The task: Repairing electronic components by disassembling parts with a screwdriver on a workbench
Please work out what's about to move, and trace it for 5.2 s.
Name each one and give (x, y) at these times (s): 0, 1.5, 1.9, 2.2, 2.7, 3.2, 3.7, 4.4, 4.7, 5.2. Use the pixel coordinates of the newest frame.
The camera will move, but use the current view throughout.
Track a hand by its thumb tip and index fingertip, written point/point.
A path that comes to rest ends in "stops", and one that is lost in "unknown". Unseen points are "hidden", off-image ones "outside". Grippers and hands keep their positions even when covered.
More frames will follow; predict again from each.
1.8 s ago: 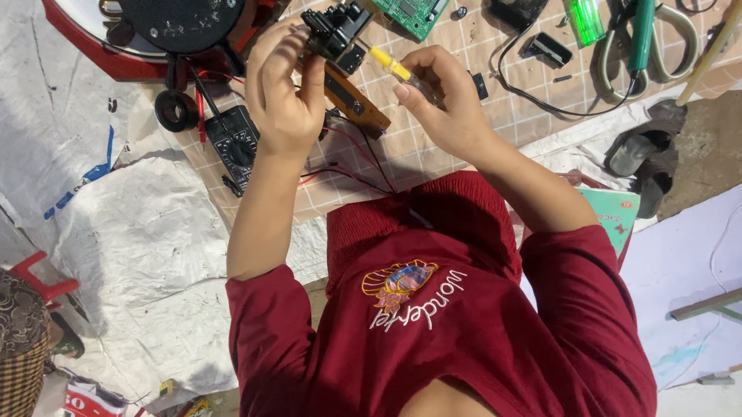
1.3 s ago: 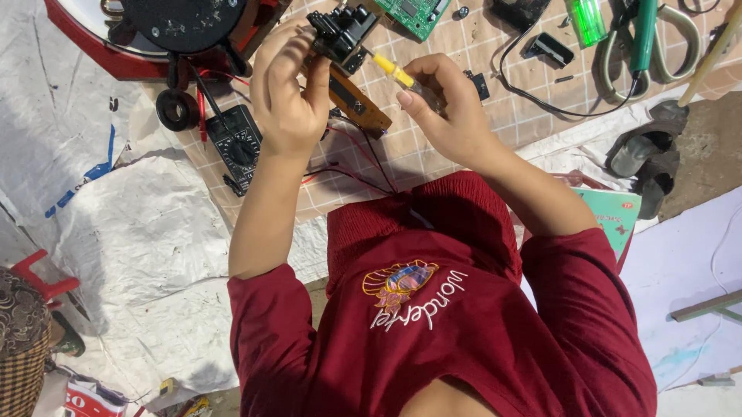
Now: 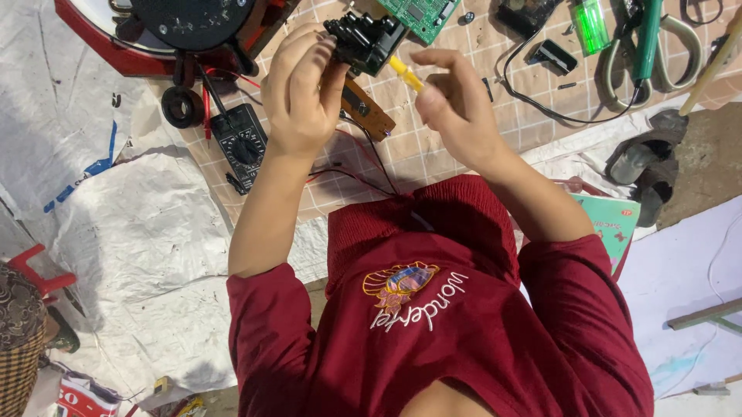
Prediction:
brown circuit board with black button assembly: (366, 41) (348, 26) (346, 36) (385, 63) (391, 78) (390, 78) (385, 81) (407, 121) (396, 153) (394, 152)
yellow and clear tester screwdriver: (413, 79) (418, 78) (425, 75) (439, 62) (443, 84) (437, 81) (427, 103) (493, 77) (470, 88) (468, 127)
left hand: (345, 65)/(328, 48) (342, 61)/(327, 47) (339, 59)/(327, 56) (378, 81)/(375, 84) (389, 105)/(376, 108) (391, 104)/(380, 111) (378, 95)/(376, 106) (375, 121)/(392, 115) (376, 126)/(422, 122) (378, 144)/(405, 121)
right hand: (419, 93)/(414, 67) (417, 93)/(427, 82) (427, 86)/(436, 79) (413, 89)/(433, 76) (407, 97)/(417, 95) (415, 105)/(422, 99) (409, 104)/(420, 103) (439, 91)/(470, 98) (421, 115)/(443, 116) (478, 134)/(480, 118)

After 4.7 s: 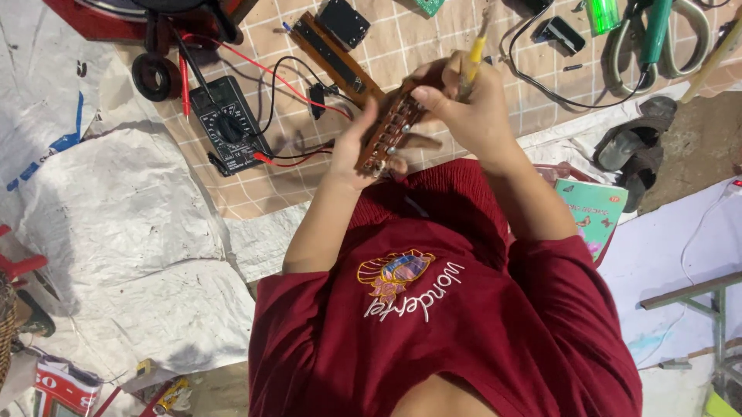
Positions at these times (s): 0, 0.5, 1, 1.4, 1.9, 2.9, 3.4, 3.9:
brown circuit board with black button assembly: (390, 130) (388, 128) (387, 121) (388, 117) stops
yellow and clear tester screwdriver: (474, 58) (470, 102) (455, 99) (455, 96) (456, 96) (468, 122) (472, 111) (462, 119)
left hand: (369, 98)/(418, 96) (372, 119)/(401, 93) (375, 111)/(401, 78) (378, 108)/(403, 76) (386, 109)/(405, 83) (391, 125)/(394, 76) stops
right hand: (419, 88)/(443, 89) (481, 110)/(484, 92) (469, 105)/(464, 86) (471, 94)/(463, 83) (466, 92)/(467, 100) (474, 114)/(458, 150) (465, 122)/(487, 107) (468, 107)/(466, 139)

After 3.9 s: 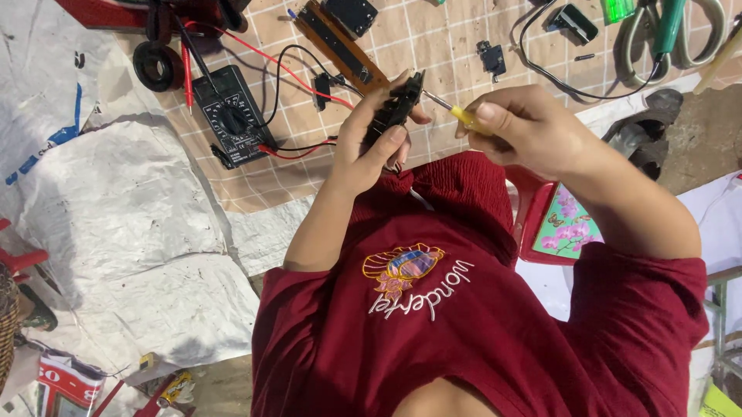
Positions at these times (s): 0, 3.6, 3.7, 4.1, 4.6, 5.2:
brown circuit board with black button assembly: (394, 114) (360, 91) (359, 90) (359, 94) (358, 98) (347, 75)
yellow and clear tester screwdriver: (468, 119) (490, 15) stops
left hand: (402, 127)/(405, 79) (348, 75)/(358, 65) (347, 76)/(358, 64) (349, 80)/(358, 66) (345, 81)/(360, 75) (336, 72)/(350, 32)

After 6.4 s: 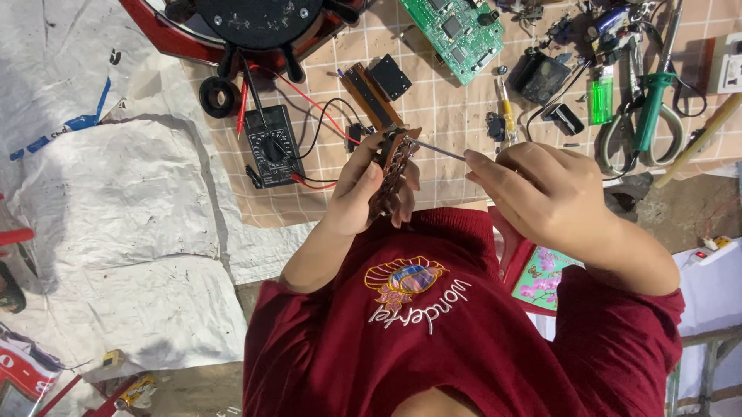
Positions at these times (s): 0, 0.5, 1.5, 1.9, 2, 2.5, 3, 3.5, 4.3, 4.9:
brown circuit board with black button assembly: (392, 170) (387, 149) (386, 149) (380, 147) (379, 148) (384, 154) (383, 157) (385, 132) (395, 142) (394, 139)
red-handled screwdriver: (466, 160) (464, 139) (465, 145) (467, 154) (465, 151) (469, 162) (469, 159) (457, 114) (467, 136) (462, 113)
left hand: (377, 166)/(410, 133) (395, 156)/(397, 115) (390, 159)/(395, 111) (385, 159)/(390, 116) (385, 158)/(390, 114) (387, 168)/(395, 122) (389, 168)/(393, 122) (390, 127)/(384, 105) (403, 151)/(404, 107) (390, 124)/(399, 113)
right hand: (470, 171)/(474, 156) (472, 145)/(464, 146) (458, 147)/(466, 152) (452, 179)/(468, 141) (456, 161)/(475, 146) (474, 145)/(465, 159) (476, 155)/(477, 146) (471, 112)/(459, 105) (469, 137)/(489, 155) (471, 98)/(475, 94)

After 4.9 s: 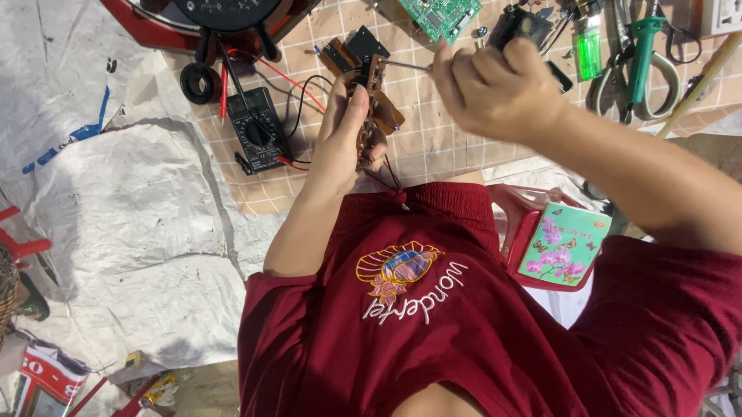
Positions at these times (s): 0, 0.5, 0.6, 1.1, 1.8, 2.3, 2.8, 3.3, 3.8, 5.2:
brown circuit board with black button assembly: (369, 107) (375, 108) (379, 109) (379, 126) (370, 121) (367, 127) (382, 125) (389, 131) (368, 124) (353, 133)
red-handled screwdriver: (432, 71) (450, 68) (450, 85) (452, 127) (447, 99) (441, 128) (454, 112) (458, 129) (434, 120) (430, 139)
left hand: (362, 89)/(373, 79) (377, 102)/(384, 83) (382, 113)/(392, 82) (382, 139)/(391, 90) (371, 124)/(380, 89) (374, 144)/(374, 91) (389, 142)/(390, 92) (398, 145)/(398, 98) (377, 140)/(375, 91) (365, 152)/(362, 120)
right hand: (440, 54)/(443, 48) (451, 69)/(456, 57) (455, 93)/(462, 100) (456, 136)/(454, 153) (477, 79)/(454, 67) (447, 135)/(422, 165) (447, 114)/(492, 120) (456, 141)/(496, 154) (434, 133)/(441, 138) (432, 149)/(429, 148)

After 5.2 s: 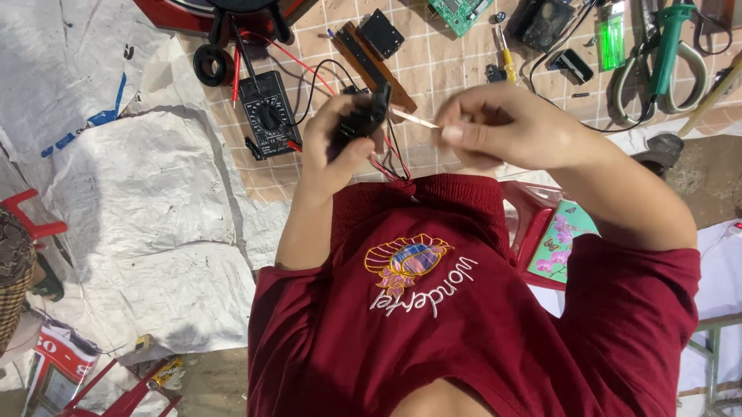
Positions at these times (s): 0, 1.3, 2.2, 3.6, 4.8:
brown circuit board with black button assembly: (362, 120) (358, 106) (372, 113) (368, 114) (364, 111)
red-handled screwdriver: (441, 127) (436, 112) (474, 115) (481, 113) (466, 108)
left hand: (373, 140)/(372, 108) (367, 126)/(370, 95) (365, 129)/(382, 114) (373, 135)/(380, 108) (372, 131)/(376, 108)
right hand: (442, 137)/(439, 137) (441, 109)/(430, 137) (466, 125)/(511, 109) (518, 123)/(508, 105) (486, 112)/(497, 109)

